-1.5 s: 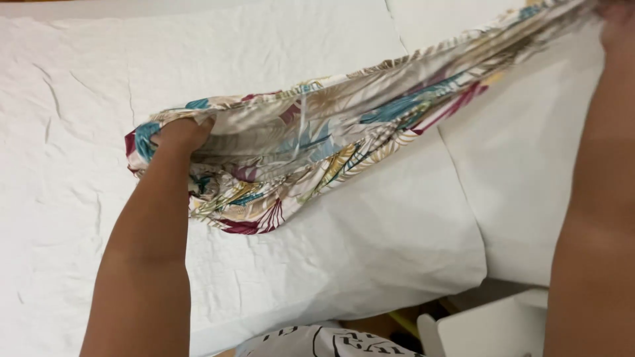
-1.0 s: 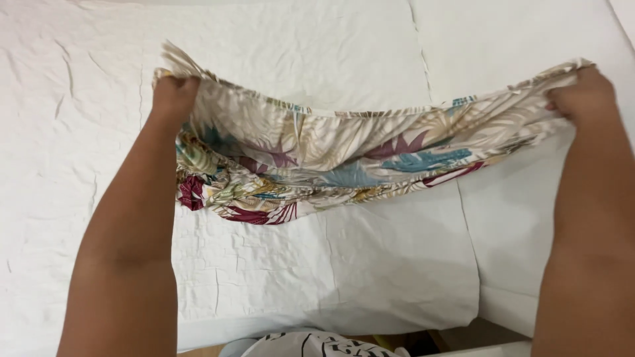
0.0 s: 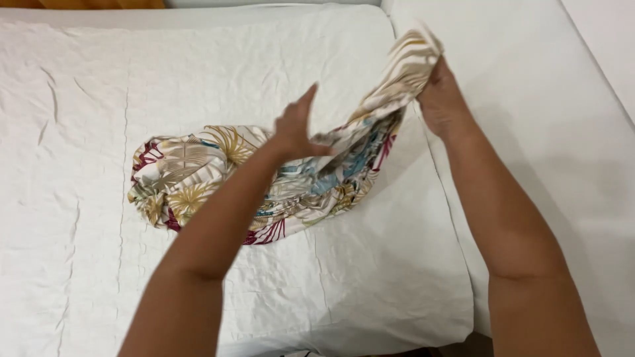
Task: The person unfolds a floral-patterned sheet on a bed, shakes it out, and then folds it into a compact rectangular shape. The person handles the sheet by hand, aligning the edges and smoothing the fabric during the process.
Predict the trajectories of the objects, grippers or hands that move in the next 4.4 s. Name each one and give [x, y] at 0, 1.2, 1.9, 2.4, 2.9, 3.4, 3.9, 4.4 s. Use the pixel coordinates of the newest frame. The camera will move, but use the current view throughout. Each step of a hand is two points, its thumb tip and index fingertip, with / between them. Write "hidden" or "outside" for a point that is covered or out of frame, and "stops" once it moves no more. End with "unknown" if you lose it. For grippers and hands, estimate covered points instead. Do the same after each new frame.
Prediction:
floral-patterned fitted sheet: [298, 183] [293, 131] [324, 166] [324, 169] [334, 164] [355, 175] [350, 180] [324, 176]
left hand: [330, 157]/[313, 90] outside [335, 152]/[329, 116] [331, 94]/[339, 85] [314, 105]/[331, 97] [366, 138]/[358, 108] [357, 130]/[358, 130] [306, 91]/[312, 87]
right hand: [406, 67]/[417, 40] [467, 78]/[457, 72] [500, 48]/[456, 52] [429, 125]/[450, 107] [482, 102]/[485, 104] [475, 59]/[439, 48] [455, 96]/[416, 81] [416, 127]/[400, 138]

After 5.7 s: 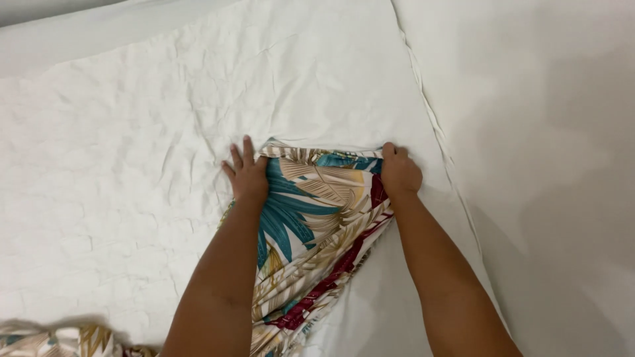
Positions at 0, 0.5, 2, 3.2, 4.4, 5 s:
floral-patterned fitted sheet: [308, 243] [318, 256] [334, 210] [331, 180] [332, 156] [325, 165]
left hand: [260, 170]/[268, 161] [264, 172]/[270, 171] [272, 97]/[267, 92] [275, 101]/[269, 93] [278, 50]/[267, 52] [279, 56]/[265, 58]
right hand: [389, 158]/[391, 155] [391, 170]/[394, 162] [412, 132]/[414, 121] [404, 76]/[412, 65] [374, 76]/[372, 64] [412, 26]/[414, 31]

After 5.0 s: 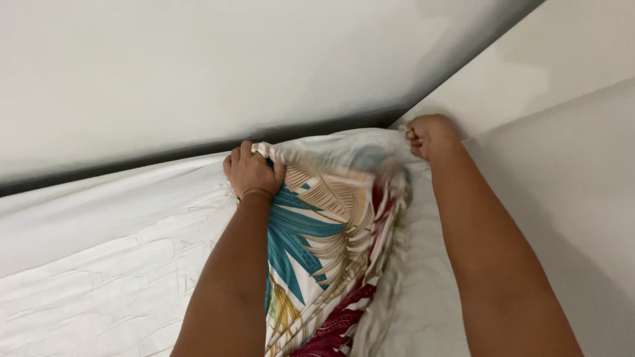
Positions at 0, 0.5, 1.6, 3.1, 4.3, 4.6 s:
floral-patterned fitted sheet: [322, 263] [318, 273] [326, 249] [317, 226] [317, 234] [316, 236]
left hand: [279, 160]/[265, 158] [280, 163]/[265, 156] [284, 160]/[275, 160] [269, 150]/[265, 152] [267, 145]/[264, 146] [269, 141]/[267, 141]
right hand: [400, 132]/[402, 134] [328, 234]/[323, 207] [396, 142]/[400, 137] [383, 135]/[385, 140] [396, 180]/[409, 148] [383, 167]/[402, 143]

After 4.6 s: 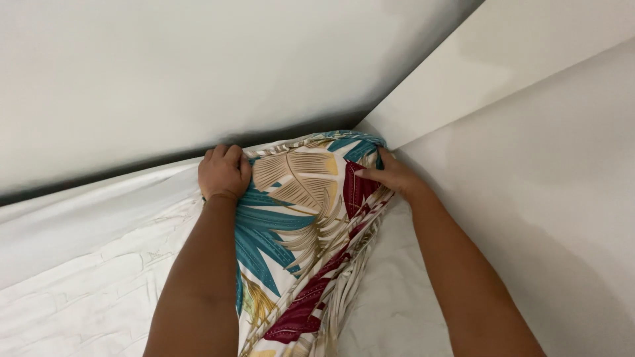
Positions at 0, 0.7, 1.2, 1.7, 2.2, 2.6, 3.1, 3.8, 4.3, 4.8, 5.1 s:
floral-patterned fitted sheet: [298, 248] [318, 247] [321, 227] [299, 224] [296, 226] [322, 227] [331, 226] [335, 232] [348, 240] [335, 240] [328, 232]
left hand: [243, 155]/[240, 155] [315, 153]/[325, 135] [283, 134]/[292, 127] [221, 149]/[238, 136] [222, 142]/[223, 135] [306, 151]/[298, 140] [354, 184]/[347, 134] [351, 180]/[344, 131] [352, 182]/[342, 131] [344, 175]/[340, 138] [323, 257]/[313, 209]
right hand: [359, 173]/[377, 148] [346, 157]/[375, 134] [342, 156]/[378, 133] [343, 147]/[380, 126] [347, 143]/[384, 123] [348, 144]/[386, 124] [365, 149]/[393, 119] [382, 218]/[370, 208] [393, 247]/[405, 231] [379, 240]/[395, 223] [380, 234]/[397, 217]

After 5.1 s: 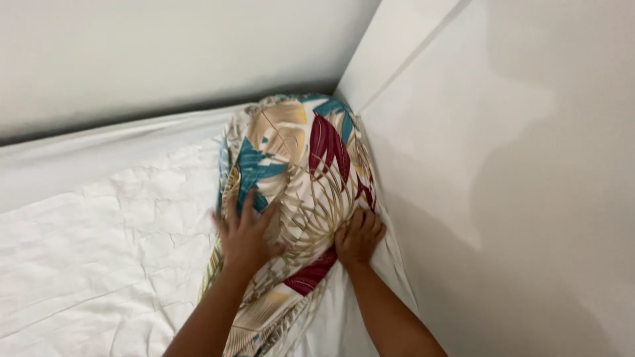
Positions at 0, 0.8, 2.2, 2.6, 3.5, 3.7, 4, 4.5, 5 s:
floral-patterned fitted sheet: [293, 223] [280, 221] [271, 223] [278, 221] [276, 219] [273, 217] [270, 222] [259, 235] [259, 235]
left hand: [285, 244]/[275, 198] [262, 260]/[240, 200] [260, 259]/[235, 197] [260, 259]/[237, 197] [259, 258]/[234, 192] [260, 258]/[236, 192] [260, 258]/[236, 191] [253, 254]/[229, 188] [256, 247]/[227, 182]
right hand: [342, 224]/[358, 208] [340, 225]/[355, 208] [338, 134]/[351, 114] [331, 137]/[343, 114] [318, 112]/[335, 100] [260, 135]/[258, 114] [233, 135]/[228, 113] [283, 247]/[297, 215] [299, 283]/[305, 252]

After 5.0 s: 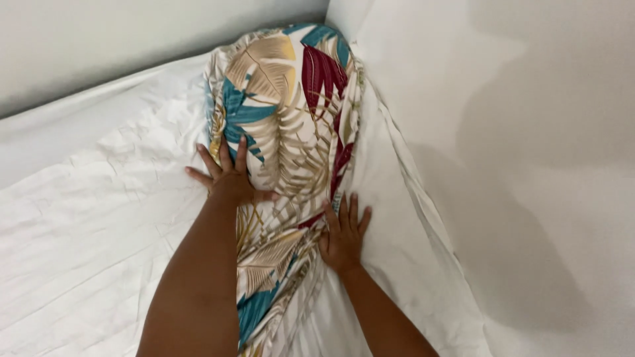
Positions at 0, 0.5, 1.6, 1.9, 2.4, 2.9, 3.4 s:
floral-patterned fitted sheet: [283, 188] [283, 188] [298, 264] [308, 282] [305, 272] [307, 331] [301, 286]
left hand: [279, 201]/[241, 140] [277, 194]/[254, 144] [303, 323]/[301, 297] outside [281, 280]/[271, 256] [397, 334]/[395, 316] [301, 296]/[256, 249]
right hand: [324, 231]/[328, 201] [324, 226]/[331, 194] [397, 235]/[397, 217] [399, 223]/[397, 210] [404, 224]/[401, 211] [404, 225]/[403, 213] [412, 223]/[409, 210]

